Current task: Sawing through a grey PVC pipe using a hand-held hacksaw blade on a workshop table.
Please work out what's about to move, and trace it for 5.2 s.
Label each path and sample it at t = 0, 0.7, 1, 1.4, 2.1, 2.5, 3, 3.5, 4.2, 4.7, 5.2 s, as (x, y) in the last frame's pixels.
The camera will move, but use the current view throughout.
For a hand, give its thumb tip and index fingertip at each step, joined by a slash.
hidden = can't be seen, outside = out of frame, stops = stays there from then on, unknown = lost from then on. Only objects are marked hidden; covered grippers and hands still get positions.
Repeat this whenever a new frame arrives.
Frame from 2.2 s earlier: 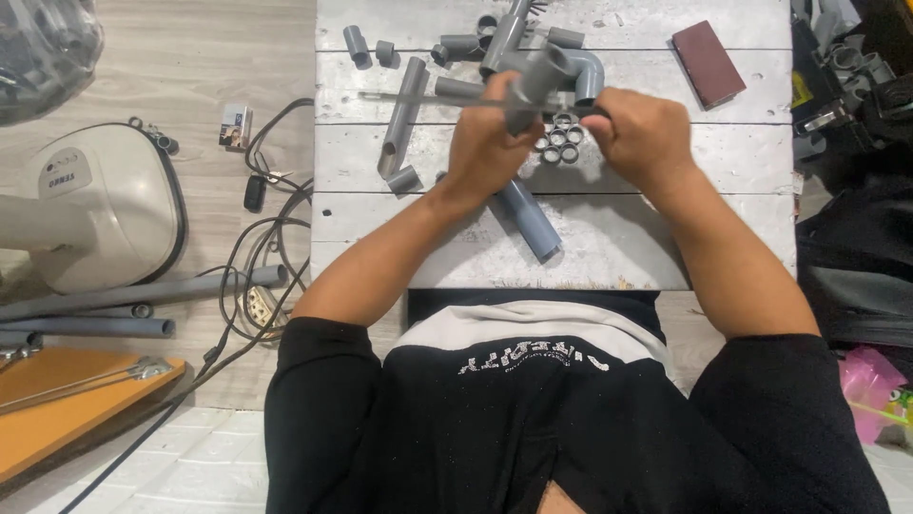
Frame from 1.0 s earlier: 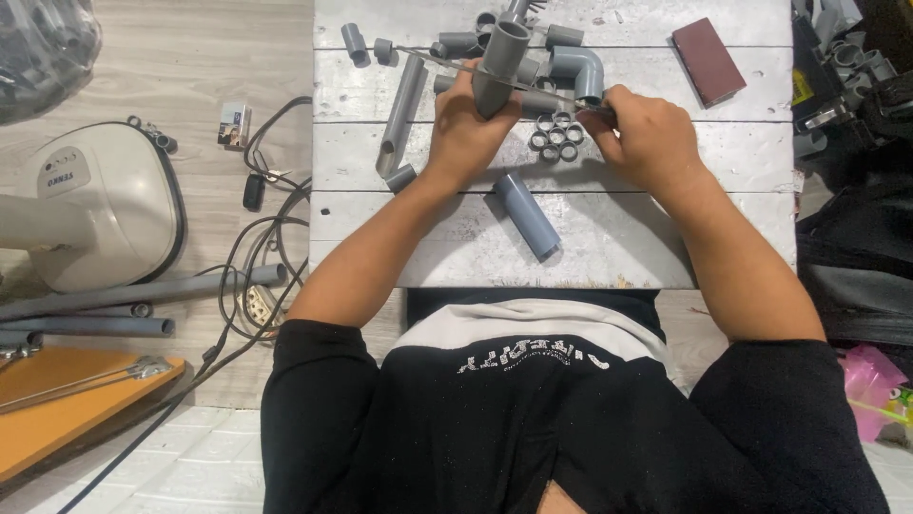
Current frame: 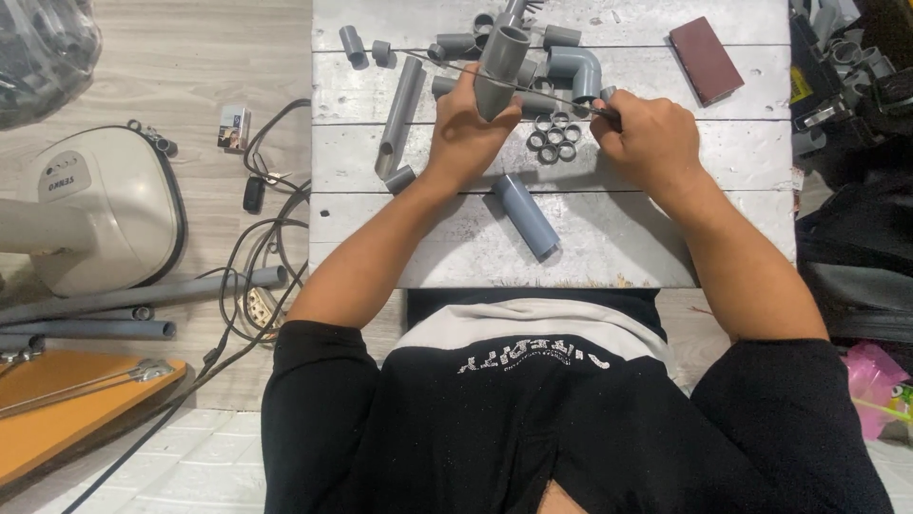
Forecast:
grey PVC pipe with sleeve: (496, 80) (500, 81) (501, 81) (501, 82) (504, 84) (490, 72) (492, 72) (492, 73) (500, 81) (496, 79) (514, 92)
left hand: (523, 101)/(503, 75) (523, 107)/(506, 71) (524, 107)/(509, 73) (523, 105)/(508, 73) (525, 108)/(510, 75) (516, 93)/(494, 89) (515, 99)/(495, 91) (516, 95)/(496, 85) (526, 106)/(509, 78) (522, 102)/(503, 71) (532, 120)/(519, 94)

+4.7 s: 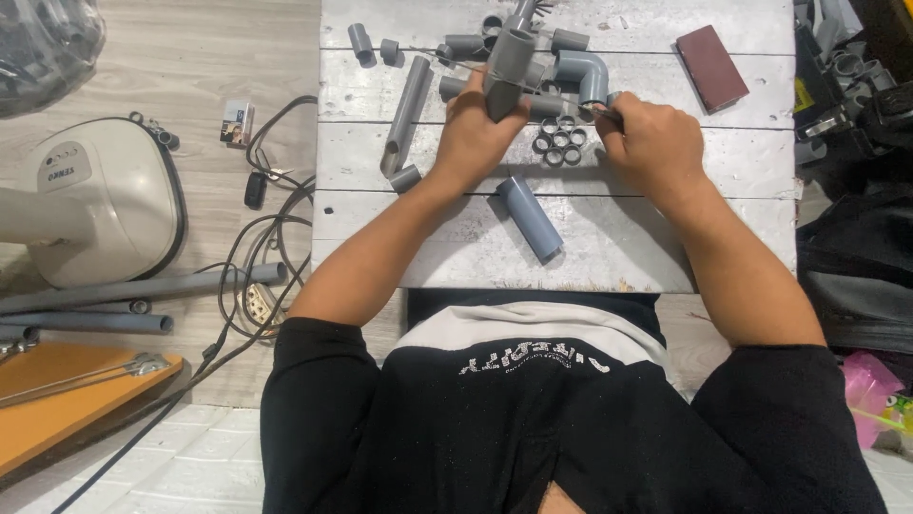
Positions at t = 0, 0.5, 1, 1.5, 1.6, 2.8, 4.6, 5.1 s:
grey PVC pipe with sleeve: (505, 81) (523, 95) (514, 89) (509, 83) (511, 84) (520, 94) (505, 83) (516, 84)
hand saw with black handle: (551, 97) (550, 106) (550, 102) (550, 99) (551, 98) (551, 108) hidden (646, 69)
left hand: (531, 105)/(512, 73) (540, 123)/(527, 97) (535, 117)/(521, 88) (530, 108)/(515, 79) (534, 108)/(517, 81) (540, 122)/(527, 86) (529, 107)/(511, 86) (537, 106)/(519, 92)
right hand: (611, 119)/(624, 124) (596, 118)/(618, 130) (603, 120)/(623, 125) (607, 118)/(626, 125) (605, 119)/(623, 124) (601, 120)/(620, 130) (667, 74)/(676, 78) unknown

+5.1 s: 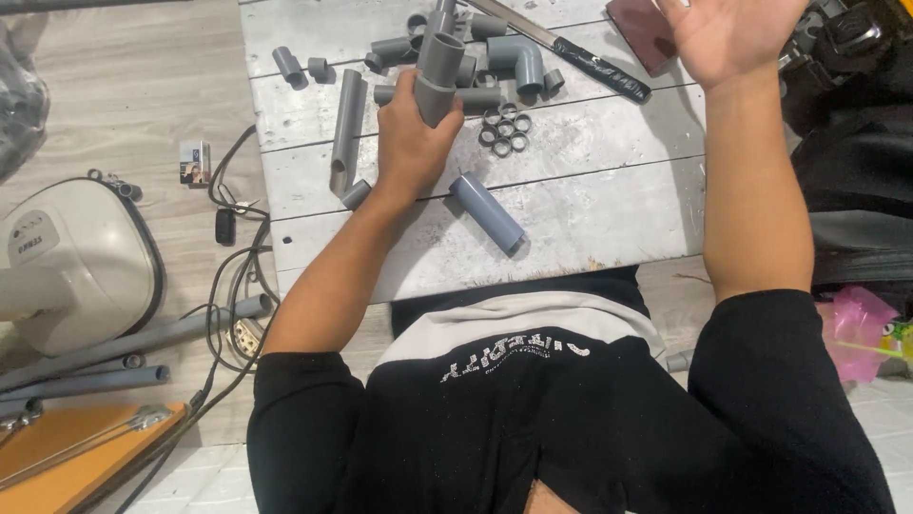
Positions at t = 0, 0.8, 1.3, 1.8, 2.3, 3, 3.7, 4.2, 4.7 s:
grey PVC pipe with sleeve: (435, 83) (407, 81) (408, 80) (415, 84) (409, 78) (412, 78) (437, 90) stops
hand saw with black handle: (559, 46) (530, 47) (538, 39) (513, 58) (476, 95) (472, 86) (477, 96) stops
left hand: (460, 101)/(441, 90) (440, 96)/(423, 89) (439, 96)/(423, 88) (445, 99)/(431, 95) (444, 102)/(419, 71) (448, 107)/(427, 81) (462, 119)/(447, 94) stops

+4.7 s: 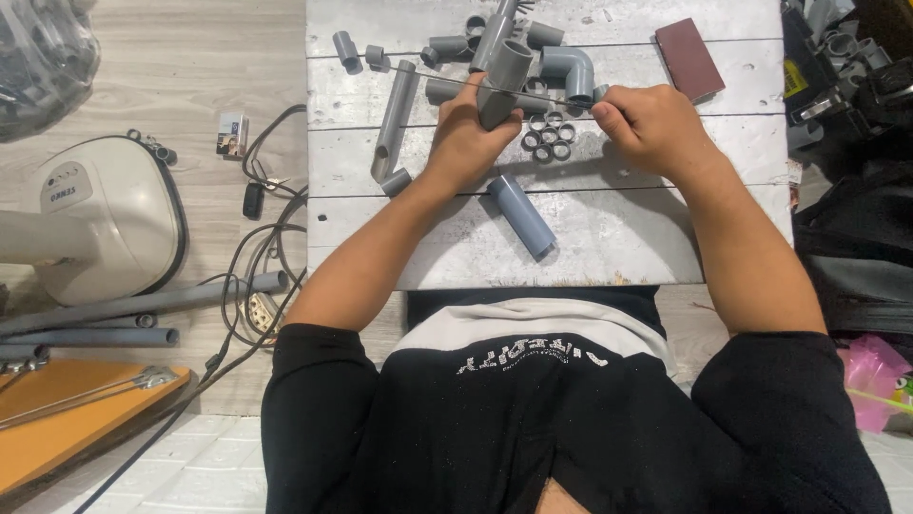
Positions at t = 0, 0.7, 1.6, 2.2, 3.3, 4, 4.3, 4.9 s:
grey PVC pipe with sleeve: (501, 89) (501, 89) (501, 88) (501, 89) (490, 81) (470, 68) (470, 68) (478, 72)
hand saw with black handle: (539, 97) (538, 98) (537, 97) (538, 97) (535, 96) (553, 80) (539, 84) (550, 85)
left hand: (522, 118)/(509, 92) (521, 116)/(508, 97) (521, 116)/(509, 91) (522, 116)/(507, 90) (523, 106)/(506, 81) (503, 88)/(481, 75) (502, 91)/(483, 84) (509, 93)/(492, 79)
right hand: (598, 106)/(617, 127) (597, 107)/(617, 128) (596, 105)/(606, 119) (597, 106)/(606, 118) (595, 106)/(605, 109) (618, 86)/(633, 104) (603, 98)/(621, 112) (617, 92)/(636, 108)

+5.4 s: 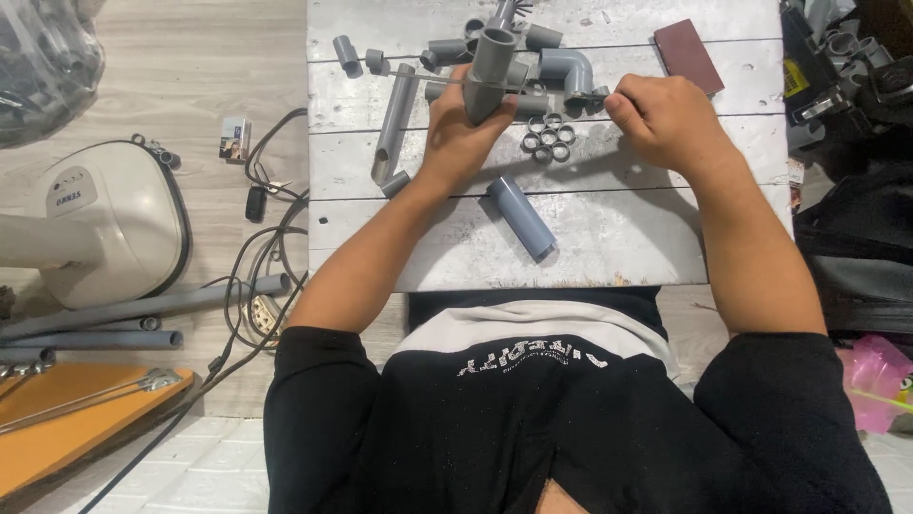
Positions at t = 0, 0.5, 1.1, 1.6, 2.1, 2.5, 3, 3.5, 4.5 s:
right hand: (609, 98)/(633, 116) (600, 105)/(622, 124) (609, 97)/(635, 121) (604, 102)/(630, 126) stops

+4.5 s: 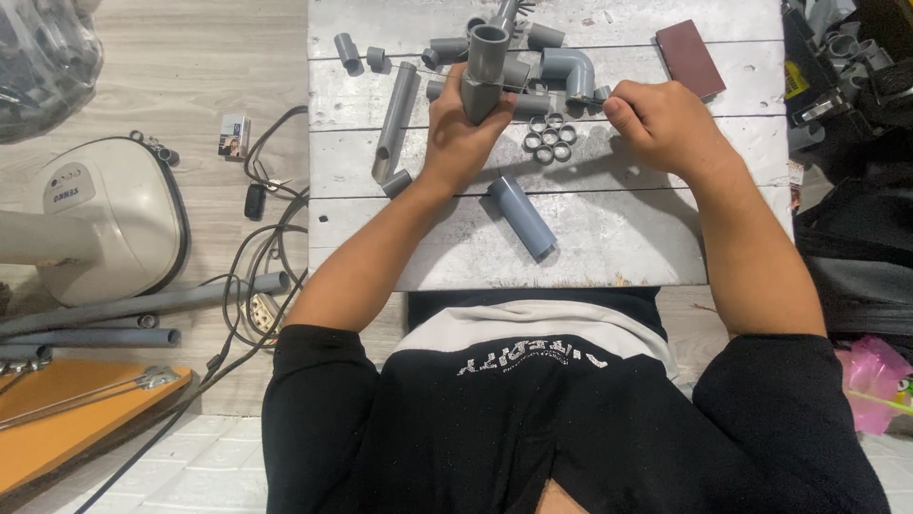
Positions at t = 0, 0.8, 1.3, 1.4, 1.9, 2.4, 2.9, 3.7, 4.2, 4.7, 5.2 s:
grey PVC pipe with sleeve: (484, 79) (484, 78) (489, 80) (482, 77) (482, 78) (509, 99) (501, 92) stops
hand saw with black handle: (545, 94) (544, 95) (535, 96) (538, 92) (538, 93) (531, 110) (534, 105) stops
left hand: (519, 104)/(495, 73) (518, 103)/(497, 78) (522, 105)/(505, 80) (515, 101)/(493, 72) (515, 107)/(495, 76) (534, 129)/(523, 112) (525, 121)/(513, 87) stops
right hand: (608, 100)/(629, 126) (608, 102)/(627, 127) (593, 108)/(609, 125) (599, 104)/(613, 120) (597, 107)/(618, 128) (588, 118)/(602, 132) (593, 114)/(610, 129) stops

